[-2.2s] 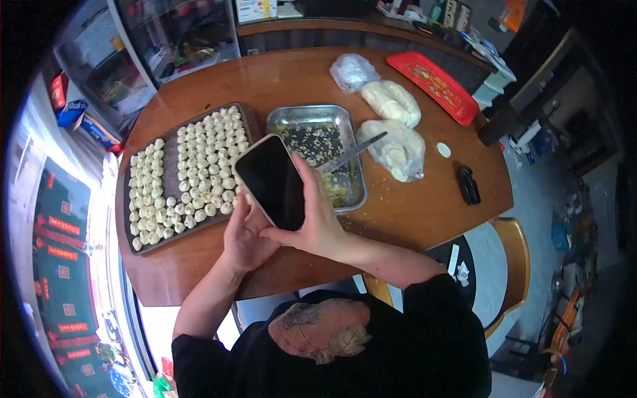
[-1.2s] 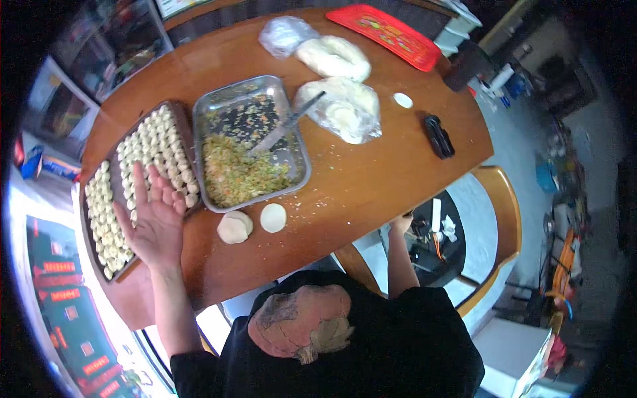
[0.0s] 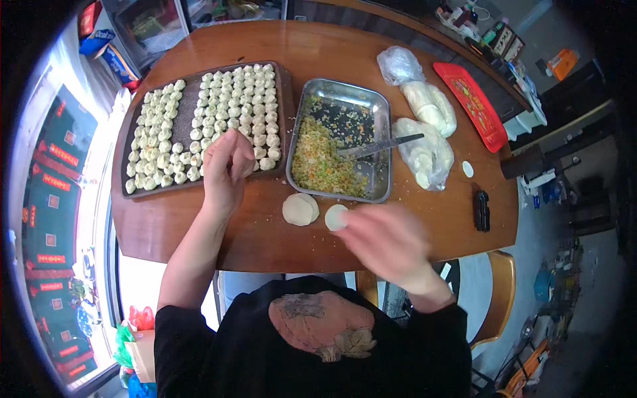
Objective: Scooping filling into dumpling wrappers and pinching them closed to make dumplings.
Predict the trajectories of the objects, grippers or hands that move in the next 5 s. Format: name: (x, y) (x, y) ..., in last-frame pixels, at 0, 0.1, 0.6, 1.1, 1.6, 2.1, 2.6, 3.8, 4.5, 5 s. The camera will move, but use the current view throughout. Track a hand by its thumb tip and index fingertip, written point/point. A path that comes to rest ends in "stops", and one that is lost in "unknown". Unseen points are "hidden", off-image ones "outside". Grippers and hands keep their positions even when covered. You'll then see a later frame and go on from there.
round dumpling wrapper: (299, 210) (299, 210) (296, 210) (315, 175) (318, 185) (293, 122) (312, 154) (314, 153) stops
flat metal filling spatula: (378, 146) (378, 146) (378, 146) (378, 146) (378, 146) (378, 146) (377, 142) (395, 140) (381, 155) (394, 143)
left hand: (226, 132)/(243, 156) (225, 130)/(242, 153) (254, 141)/(272, 162) (313, 182)/(318, 164) (315, 184)/(320, 176) (284, 114)/(290, 115) (301, 141)/(309, 147) (309, 154)/(319, 147) stops
right hand: (348, 234)/(351, 219) (313, 222)/(314, 212) (305, 217)/(306, 211) (326, 167)/(328, 158) (331, 175)/(331, 170) (433, 124)/(440, 129) (418, 120)/(409, 122) (449, 131)/(433, 134) (429, 175)/(422, 164) (453, 163)/(443, 154)

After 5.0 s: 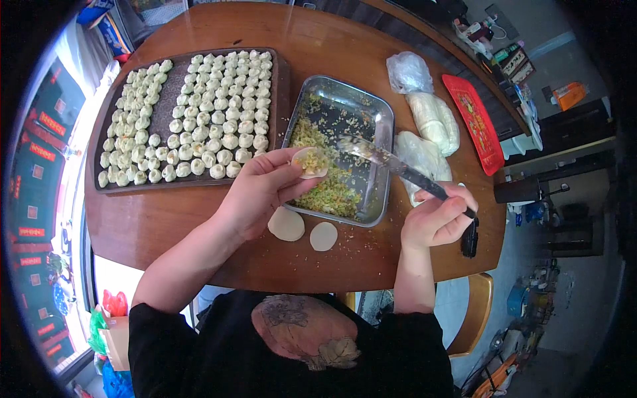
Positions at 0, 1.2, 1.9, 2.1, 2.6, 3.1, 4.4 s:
round dumpling wrapper: (311, 162) (320, 170) (322, 182) stops
left hand: (300, 165)/(313, 152) (315, 180)/(324, 161) (318, 188)/(330, 172) (315, 187)/(328, 173) (322, 189)/(331, 175) stops
right hand: (461, 200)/(451, 187) (348, 176)/(347, 163) (340, 184)/(338, 175) (339, 184)/(339, 176) (346, 181)/(348, 172) (345, 181)/(346, 174) (353, 177)/(357, 174)

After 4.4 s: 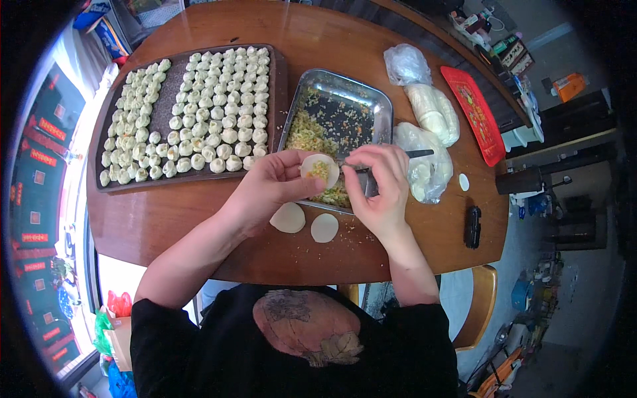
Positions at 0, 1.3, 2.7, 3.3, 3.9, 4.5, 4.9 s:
left hand: (321, 183)/(326, 165) (316, 170)/(324, 160) stops
right hand: (352, 167)/(355, 164) (337, 175)/(342, 171) (335, 181)/(340, 173) (336, 179)/(339, 171) (335, 177)/(341, 167) (337, 177)/(340, 170) (339, 174)/(340, 167)

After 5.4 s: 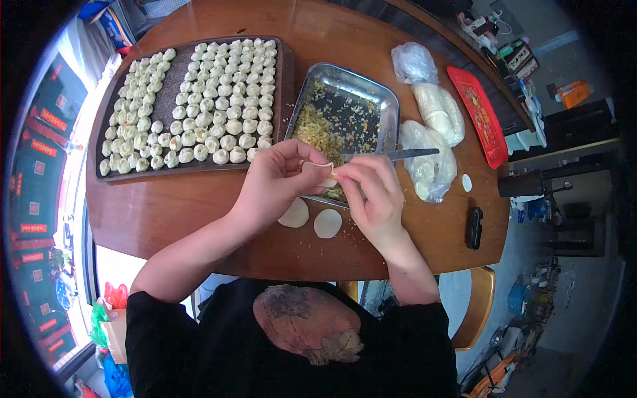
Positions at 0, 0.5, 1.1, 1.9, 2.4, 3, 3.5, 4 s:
left hand: (323, 170)/(322, 163) (326, 173)/(328, 165) (324, 169)/(324, 165) (324, 167)/(324, 163) (325, 170)/(327, 167) (325, 167)/(322, 164) (321, 157)/(326, 156) (325, 165)/(326, 161)

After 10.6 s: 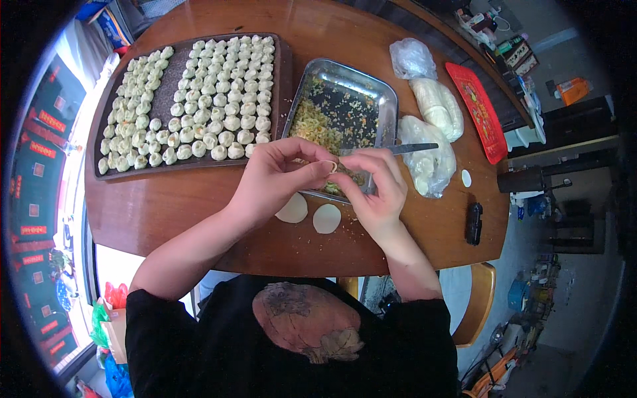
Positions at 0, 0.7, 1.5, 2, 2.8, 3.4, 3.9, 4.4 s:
left hand: (323, 165)/(328, 160) (322, 166)/(324, 154) (324, 168)/(328, 159) (326, 173)/(335, 155) (322, 165)/(332, 156) (326, 174)/(335, 154) (331, 179)/(337, 161) (323, 166)/(326, 157)
right hand: (335, 174)/(345, 161) (338, 172)/(345, 168) (335, 176)/(344, 166) (345, 169)/(354, 164) (338, 176)/(348, 168) (345, 173)/(349, 164) (343, 174)/(347, 171) (355, 170)/(361, 159)

